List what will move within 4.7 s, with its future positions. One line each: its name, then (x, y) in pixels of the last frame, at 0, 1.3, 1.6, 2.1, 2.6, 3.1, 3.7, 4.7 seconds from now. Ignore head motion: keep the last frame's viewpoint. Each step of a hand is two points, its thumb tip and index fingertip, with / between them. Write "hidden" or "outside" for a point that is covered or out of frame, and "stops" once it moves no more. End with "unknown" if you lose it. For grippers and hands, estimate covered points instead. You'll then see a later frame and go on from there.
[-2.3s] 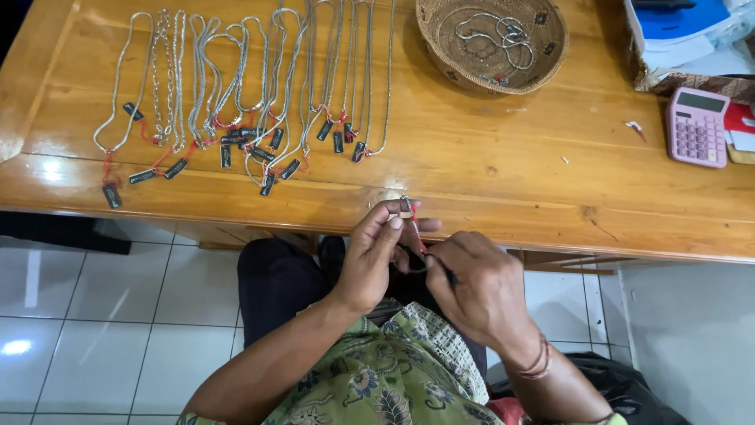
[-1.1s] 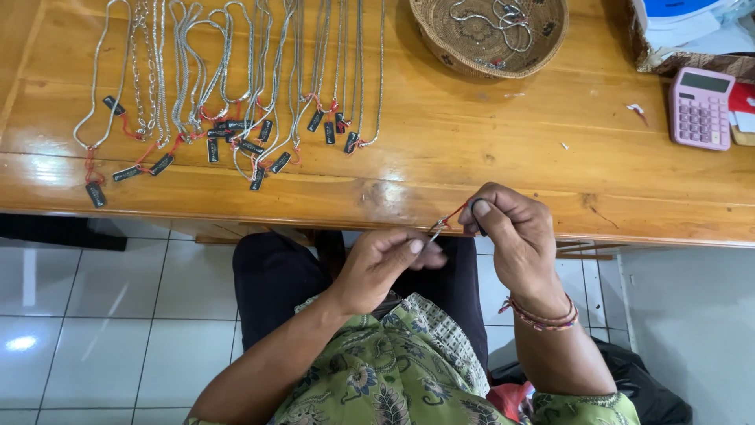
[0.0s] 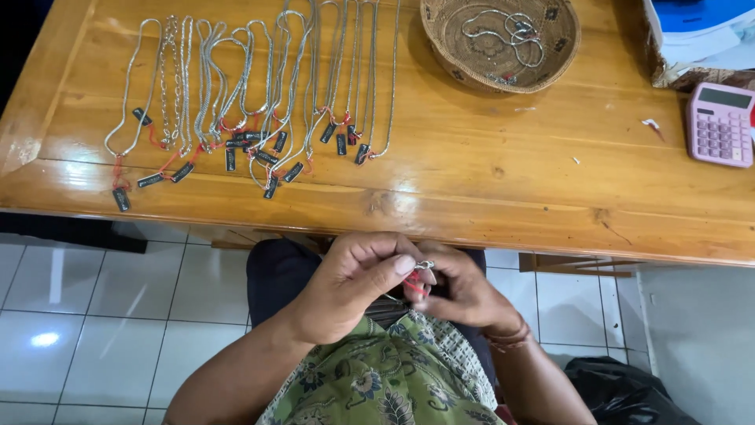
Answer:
thin silver chain necklace with tag: (422, 272) (388, 173) (391, 203) (416, 206) (412, 92) (385, 58) stops
small dark maroon polishing cloth: hidden (470, 195) (474, 194) (479, 193) hidden hidden hidden (447, 169)
left hand: (417, 266)/(431, 281) (306, 172)/(310, 166) (319, 159)/(327, 152) (344, 185)/(355, 185) (360, 162)/(361, 153) (371, 110)/(371, 104) (388, 122)/(382, 100) (115, 135)/(96, 143)
right hand: (410, 305)/(410, 292) (483, 182)/(473, 191) (471, 226)/(459, 236) (495, 181)/(488, 191) (465, 25)/(466, 23) outside/(389, 3) (385, 7)/(396, 5) (456, 170)/(452, 165)

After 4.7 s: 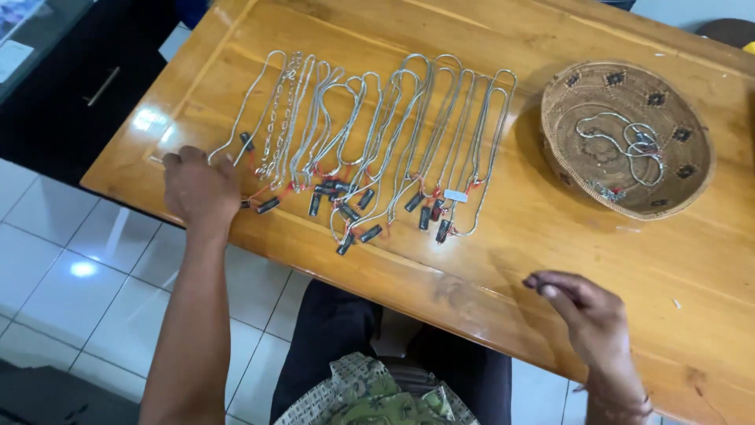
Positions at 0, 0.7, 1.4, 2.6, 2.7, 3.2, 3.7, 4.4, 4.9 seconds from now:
silver snake chain necklace with tag: (250, 109) (210, 58) (494, 276) (532, 280) (529, 281) (542, 281) stops
small dark maroon polishing cloth: (532, 282) (570, 315) hidden (556, 334) (537, 334) (460, 283) (459, 285) (459, 282) (473, 281)
left hand: (219, 157)/(200, 160) outside (504, 269)/(503, 264) (448, 289)/(444, 281) (447, 288)/(445, 282) (449, 286)/(445, 286) (447, 286)/(440, 286) (444, 286)/(442, 283) (441, 288)/(438, 284)
right hand: (543, 288)/(539, 279) (586, 314)/(585, 299) (537, 299)/(538, 298) (554, 335)/(563, 329) (539, 335)/(539, 322) (457, 285)/(456, 276) (454, 289)/(448, 281) (456, 284)/(453, 278) (470, 282)/(472, 275)

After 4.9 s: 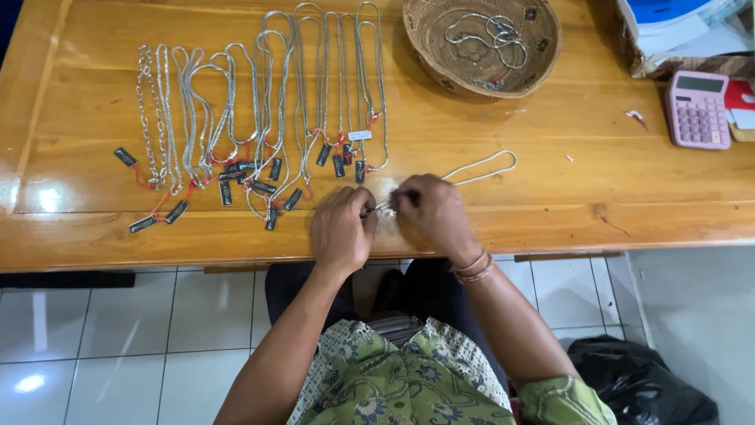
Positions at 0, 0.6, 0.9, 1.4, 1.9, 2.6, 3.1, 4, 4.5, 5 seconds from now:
silver snake chain necklace with tag: (457, 176) (456, 178) (460, 177) (455, 178) (456, 182) (444, 188) (445, 186) stops
small dark maroon polishing cloth: (401, 198) (388, 201) (405, 197) (392, 206) (405, 206) (500, 171) (508, 163) (389, 216) (406, 207) (385, 216)
right hand: (398, 200)/(398, 194) (385, 204)/(382, 198) (400, 197)/(399, 192) (388, 209)/(386, 203) (401, 209)/(397, 204) (496, 171)/(491, 166) (505, 162)/(503, 155) (386, 220)/(385, 213) (413, 207)/(412, 204) (381, 225)/(383, 217)

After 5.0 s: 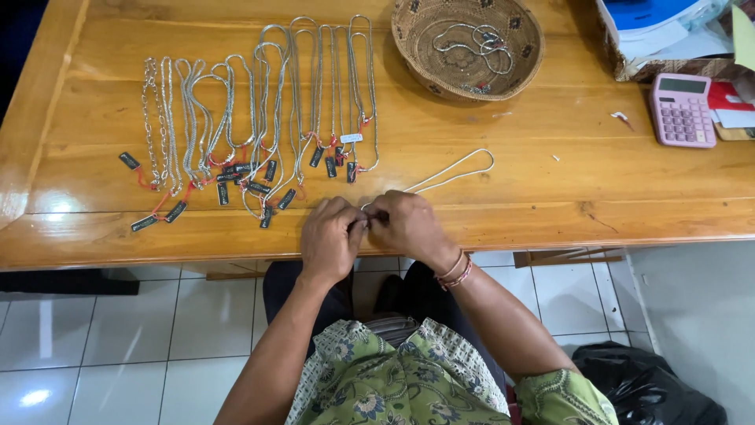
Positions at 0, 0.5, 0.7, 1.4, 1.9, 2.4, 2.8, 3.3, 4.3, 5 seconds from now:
silver snake chain necklace with tag: (431, 182) (430, 181) (436, 181) (435, 180) (402, 203) (439, 176) (439, 176) (453, 170) (424, 192) (409, 194)
small dark maroon polishing cloth: (375, 216) (394, 210) (388, 198) (374, 209) (404, 191) (394, 201) (396, 200) (408, 193) (431, 176) (451, 161)
left hand: (363, 223)/(362, 223) (362, 224)/(362, 227) (359, 234)/(362, 235) (362, 239)/(367, 234) (366, 239)/(369, 236) (367, 221)/(361, 222) (363, 220)/(355, 222) (391, 199)/(388, 197) (399, 187)/(397, 188) (368, 198)/(362, 198)
right hand: (371, 225)/(373, 217) (393, 215)/(397, 211) (382, 206)/(382, 199) (374, 215)/(374, 212) (401, 196)/(401, 189) (391, 210)/(387, 202) (392, 208)/(392, 199) (406, 203)/(407, 192) (430, 180)/(426, 172) (448, 169)/(446, 162)

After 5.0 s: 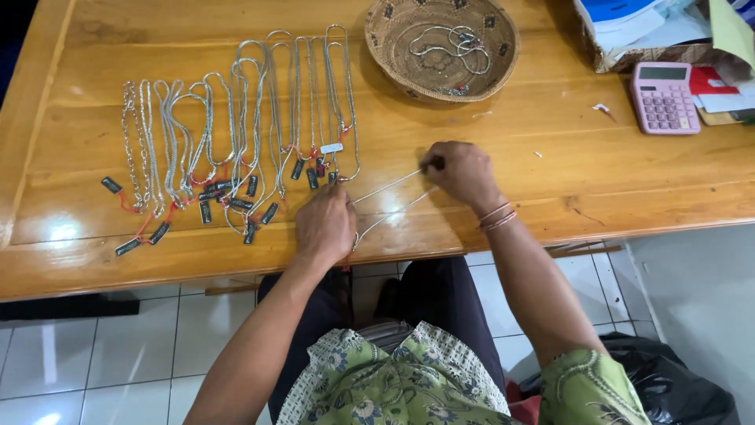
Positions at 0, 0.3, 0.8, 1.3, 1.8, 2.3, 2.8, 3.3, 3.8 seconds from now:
silver snake chain necklace with tag: (392, 198) (396, 184) (418, 196) (386, 209) (395, 196) (402, 197) (417, 208) (416, 217) (421, 212)
small dark maroon polishing cloth: (432, 163) (396, 204) (385, 192) (389, 189) (470, 183) hidden hidden hidden hidden
left hand: (350, 205)/(345, 205) (381, 194)/(376, 183) (371, 198)/(363, 199) (363, 203)/(357, 205) (399, 236)/(386, 223) (407, 221)/(404, 219) (410, 221)/(408, 198) (422, 224)/(425, 218) (428, 229)/(428, 240)
right hand: (429, 170)/(427, 163) (395, 210)/(395, 201) (383, 200)/(377, 192) (388, 193)/(383, 187) (479, 179)/(478, 174) (407, 226)/(406, 217) (426, 222)/(421, 228) (431, 212)/(429, 225) (440, 199)/(436, 213)

